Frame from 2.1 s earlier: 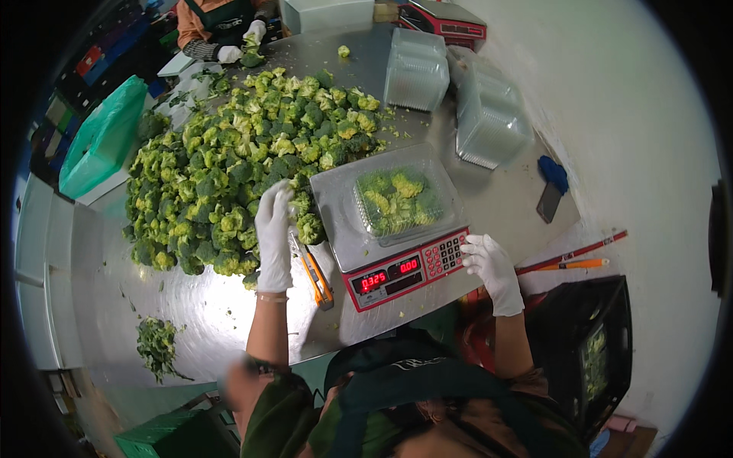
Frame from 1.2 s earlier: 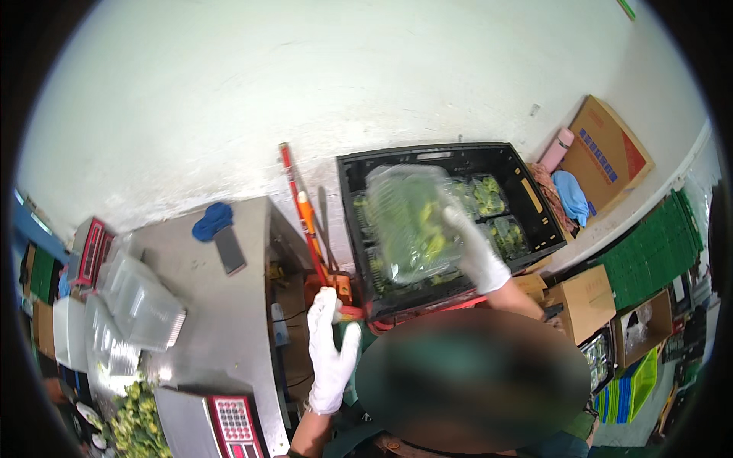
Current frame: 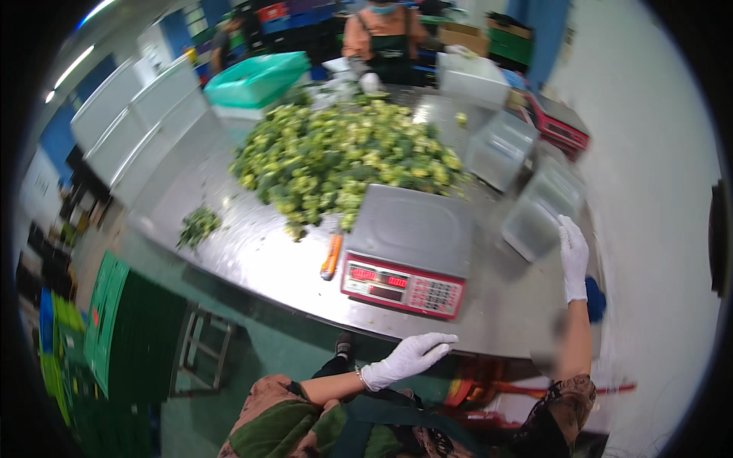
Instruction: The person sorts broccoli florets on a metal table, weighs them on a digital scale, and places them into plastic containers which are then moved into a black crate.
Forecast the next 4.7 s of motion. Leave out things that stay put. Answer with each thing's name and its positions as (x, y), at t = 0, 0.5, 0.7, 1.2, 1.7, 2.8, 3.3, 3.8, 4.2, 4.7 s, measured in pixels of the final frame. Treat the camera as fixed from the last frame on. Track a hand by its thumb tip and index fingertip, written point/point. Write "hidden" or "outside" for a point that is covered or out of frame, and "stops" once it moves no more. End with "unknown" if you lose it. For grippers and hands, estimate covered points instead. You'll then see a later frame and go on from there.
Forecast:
clear plastic clamshell container: hidden (570, 204) (528, 161) (411, 209) (406, 202) stops
bunch of broccoli florets: hidden (317, 204) (317, 204) (317, 204) (314, 200) (364, 181) (432, 236) (409, 238) (403, 245) (399, 246)
left hand: (446, 348)/(452, 338) (272, 250)/(279, 246) (276, 241)/(271, 230) (305, 225)/(275, 199) (298, 216)/(284, 199) (341, 195)/(332, 148) (407, 250)/(426, 213) (387, 252)/(398, 231) (378, 230)/(378, 207) (375, 231)/(382, 210)
right hand: (563, 230)/(562, 221) (592, 207)/(591, 211) (547, 172)/(549, 175) (418, 244)/(426, 211) (301, 173)/(305, 165) (374, 139)/(377, 137) (447, 224)/(458, 213) (421, 233)/(430, 212) (425, 237)/(425, 223) (389, 227)/(391, 209)

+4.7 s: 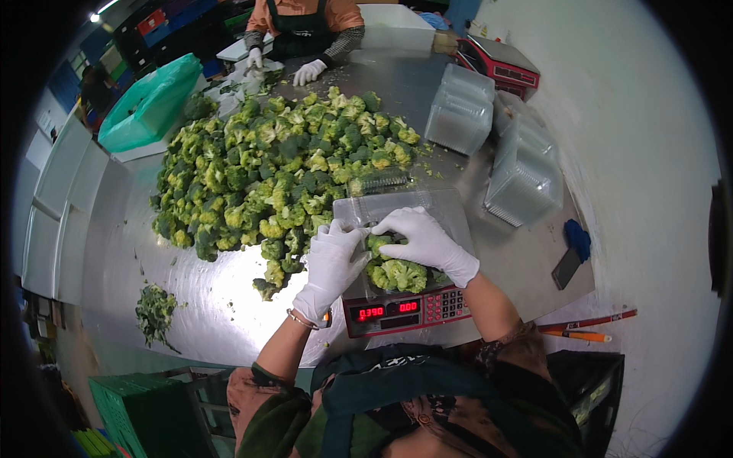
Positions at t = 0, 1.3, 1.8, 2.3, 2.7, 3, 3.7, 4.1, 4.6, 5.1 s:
broccoli floret with pale stem: (265, 289) (265, 289) (268, 285) (297, 273) (474, 236) (438, 236) (421, 235) hidden hidden hidden
left hand: (364, 257)/(365, 230) (190, 305)/(180, 304) (268, 295)/(258, 278) (264, 273)/(264, 270) (408, 239)/(405, 220) (390, 248)/(387, 227) (392, 241)/(387, 216) (404, 273)/(388, 221) (400, 288)/(378, 221) (401, 287)/(383, 232)
right hand: (383, 252)/(377, 228) (290, 295)/(272, 270) (279, 286)/(267, 272) (291, 290)/(296, 264) (495, 229)/(493, 208) (454, 228)/(455, 214) (437, 257)/(446, 252) (399, 245)/(402, 206) (402, 281)/(396, 253) (406, 272)/(405, 262)

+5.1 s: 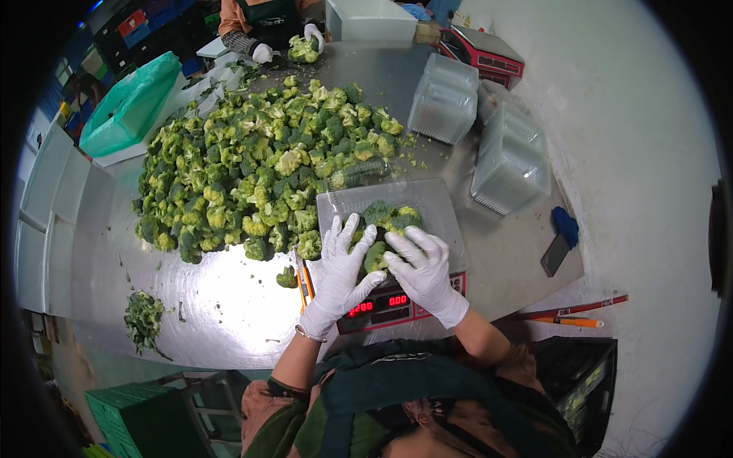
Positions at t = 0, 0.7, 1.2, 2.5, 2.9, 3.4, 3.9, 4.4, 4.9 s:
clear plastic clamshell container: (378, 213) (378, 213) (378, 213) (378, 213) (378, 213) (378, 213) (382, 217) (380, 231) (382, 231)
small broccoli floret: (286, 277) (286, 277) (286, 277) (363, 250) hidden hidden hidden hidden hidden
left hand: (390, 280)/(370, 225) (386, 267)/(375, 222) (385, 267)/(373, 214) (354, 257)/(349, 228) (355, 244)/(338, 214) (246, 266)/(256, 259) (348, 255)/(343, 238) (341, 257)/(340, 243) (347, 264)/(339, 242)
right hand: (395, 265)/(393, 255) (383, 250)/(374, 211) (395, 264)/(382, 219) (455, 227)/(447, 221) (419, 218)/(421, 193) (489, 189)/(476, 188) (427, 153)/(420, 164) (428, 244)/(435, 248) (431, 252)/(425, 262)

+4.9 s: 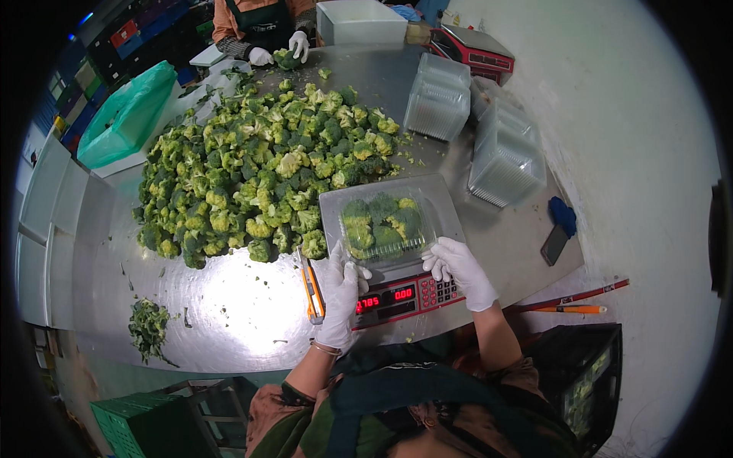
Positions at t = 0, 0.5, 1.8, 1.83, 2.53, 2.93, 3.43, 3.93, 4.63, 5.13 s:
clear plastic clamshell container: (384, 227) (386, 235) (591, 388) (590, 387) hidden hidden hidden hidden hidden hidden
clear plastic clamshell container: hidden hidden hidden hidden hidden hidden (508, 154) (499, 157) (402, 204) (402, 204)
bunch of broccoli florets: (381, 226) (384, 233) (592, 388) (590, 387) hidden hidden hidden hidden hidden hidden
bunch of broccoli florets: hidden hidden hidden hidden hidden hidden hidden hidden (279, 228) (265, 252)
left hand: (351, 260)/(342, 240) (297, 246)/(293, 234) (545, 401)/(561, 368) (545, 401)/(561, 369) (469, 346)/(467, 328) (275, 320)/(276, 312) (266, 221)/(250, 202) (282, 232)/(269, 221) (290, 262)/(245, 236) (269, 271)/(223, 256)
right hand: (433, 245)/(427, 255) (476, 256)/(459, 259) (595, 395)/(594, 391) (595, 393)/(594, 389) (537, 185)/(534, 173) (527, 163)/(524, 158) (528, 159)/(526, 158) (481, 181)/(479, 173) (283, 211)/(285, 175) (269, 240)/(266, 212)

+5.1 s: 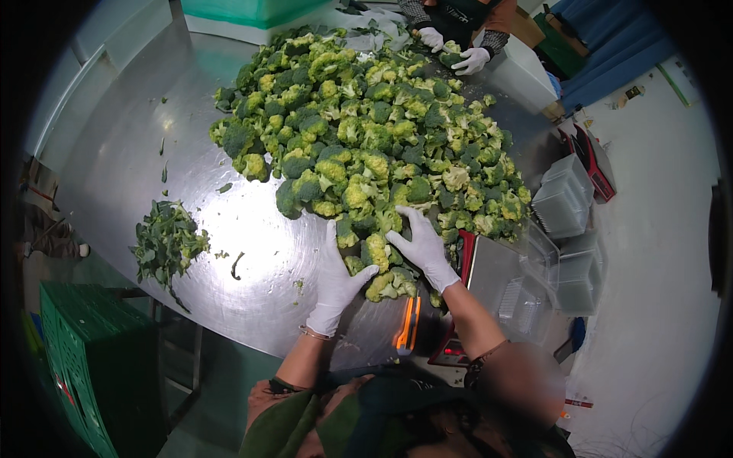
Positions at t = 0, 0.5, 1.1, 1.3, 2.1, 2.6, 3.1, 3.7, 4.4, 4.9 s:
bunch of broccoli florets: (376, 243) (379, 242) (497, 262) (557, 288) (538, 299) (536, 306) (530, 298) (530, 303) stops
left hand: (375, 267)/(329, 221) (370, 255)/(338, 215) (497, 295)/(477, 210) (553, 313)/(553, 242) (522, 316)/(532, 282) (516, 309)/(531, 278) (516, 334)/(547, 314) (503, 321)/(520, 293) (501, 315)/(522, 277) (507, 301)/(517, 274)
right hand: (387, 235)/(398, 203) (389, 231)/(399, 205) (517, 259)/(533, 228) (568, 287)/(582, 270) (547, 297)/(567, 284) (544, 314)/(564, 302) (540, 303)/(561, 292) (544, 301)/(560, 297) (520, 329)/(535, 309) (522, 326)/(541, 302)

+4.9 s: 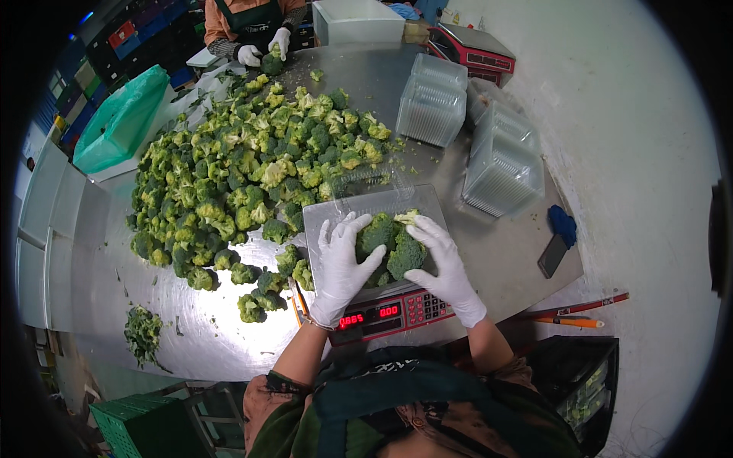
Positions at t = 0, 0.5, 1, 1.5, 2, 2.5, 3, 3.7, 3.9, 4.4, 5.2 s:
round broccoli floret: (251, 308) (251, 308) (251, 308) (251, 305) (247, 309) (256, 331) (285, 322) (265, 313) (251, 317) (287, 322) (375, 263)
yellow-green broccoli floret: (270, 300) (270, 300) (270, 300) (270, 300) (267, 298) (263, 295) (277, 295) (253, 285) hidden hidden hidden
small broccoli floret: hidden hidden hidden hidden hidden hidden hidden hidden (276, 299) (424, 255) (420, 247)
left hand: (376, 251)/(365, 219) (369, 245)/(364, 221) (387, 250)/(383, 215) (261, 304)/(241, 286) (256, 316)/(234, 303) (234, 320)/(252, 310) (270, 296)/(267, 285) (248, 290)/(236, 280) (241, 293)/(239, 284) (282, 289)/(281, 272) (384, 227)/(376, 208)
right hand: (407, 269)/(412, 231) (398, 269)/(405, 224) (392, 248)/(397, 212) (425, 261)/(419, 239) (289, 315)/(276, 298) (283, 302)/(264, 280) (278, 307)/(270, 281) (280, 296)/(274, 287) (273, 308)/(271, 298) (419, 265)/(427, 253) (422, 263)/(432, 252)

